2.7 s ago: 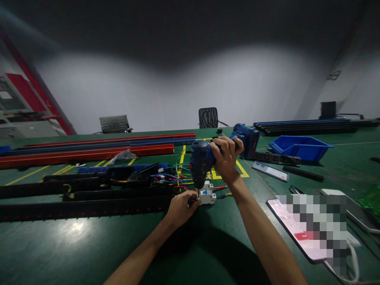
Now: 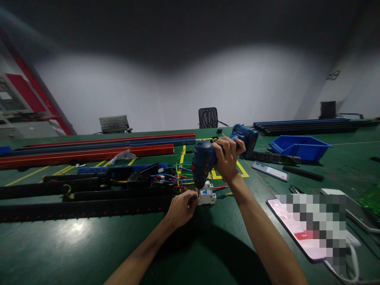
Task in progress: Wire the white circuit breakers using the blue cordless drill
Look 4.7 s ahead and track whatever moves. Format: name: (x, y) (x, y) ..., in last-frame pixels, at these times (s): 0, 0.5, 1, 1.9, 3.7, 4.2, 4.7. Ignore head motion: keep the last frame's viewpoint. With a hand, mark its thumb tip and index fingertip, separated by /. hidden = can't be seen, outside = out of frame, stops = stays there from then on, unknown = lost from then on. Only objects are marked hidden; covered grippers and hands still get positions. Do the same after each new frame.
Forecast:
blue cordless drill: (220, 152) (221, 152) (220, 152) (221, 152) hidden (257, 160) (256, 162)

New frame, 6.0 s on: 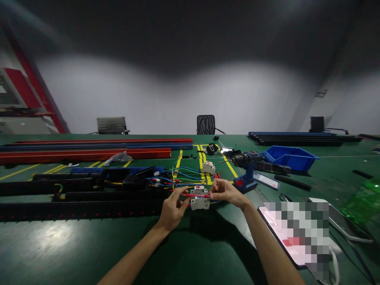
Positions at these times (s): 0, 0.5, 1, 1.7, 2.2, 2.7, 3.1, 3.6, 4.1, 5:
short red wire: (199, 195) (199, 196) (200, 201) (200, 201) (202, 202) (201, 203) (203, 203) (203, 202) (203, 204) (204, 207)
left hand: (189, 198)/(188, 188) (188, 198)/(186, 194) (193, 204)/(192, 203) (193, 205)/(195, 203) (193, 206)/(195, 204) (193, 206)/(195, 204) (194, 207)/(196, 205) (196, 209)/(197, 206) stops
right hand: (212, 196)/(218, 189) (212, 198)/(220, 190) (209, 199)/(205, 197) (210, 199)/(207, 199) (212, 202)/(209, 198) (211, 204)/(208, 200) (211, 203)/(208, 199) (210, 201)/(208, 197) (211, 205)/(208, 203) (211, 212)/(209, 208)

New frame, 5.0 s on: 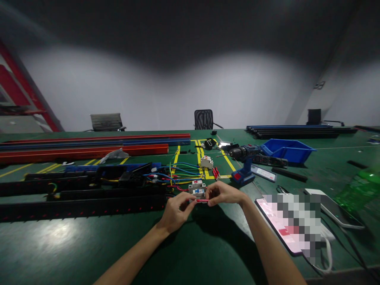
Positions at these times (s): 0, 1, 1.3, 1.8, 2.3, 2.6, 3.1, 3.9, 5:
short red wire: (202, 201) (214, 197) stops
left hand: (196, 202)/(197, 200) (191, 202)/(197, 189) stops
right hand: (209, 206)/(207, 202) (222, 199)/(219, 196) (222, 199)/(218, 196) (221, 198)/(219, 196) (219, 199)/(216, 197) (219, 199)/(216, 196) (232, 200)/(231, 194) (229, 202)/(225, 199) (226, 198)/(221, 196)

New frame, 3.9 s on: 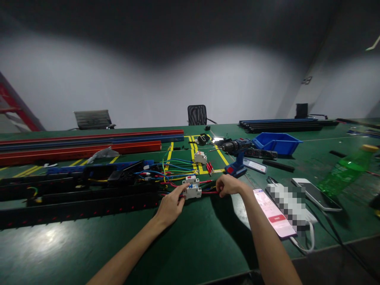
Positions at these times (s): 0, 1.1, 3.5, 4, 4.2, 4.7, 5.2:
blue cordless drill: (239, 156) (239, 156) (255, 137) (228, 141) (223, 142) (220, 144) (218, 143)
left hand: (183, 197)/(189, 183) (182, 198)/(189, 183) (233, 212)/(223, 192) (233, 213)/(223, 191) (233, 213)/(223, 192) stops
right hand: (222, 195)/(219, 192) (219, 191)/(214, 189) (238, 129)/(274, 122) (225, 136)/(226, 125) (222, 138)/(221, 129) (219, 139)/(216, 133) (218, 141)/(214, 133)

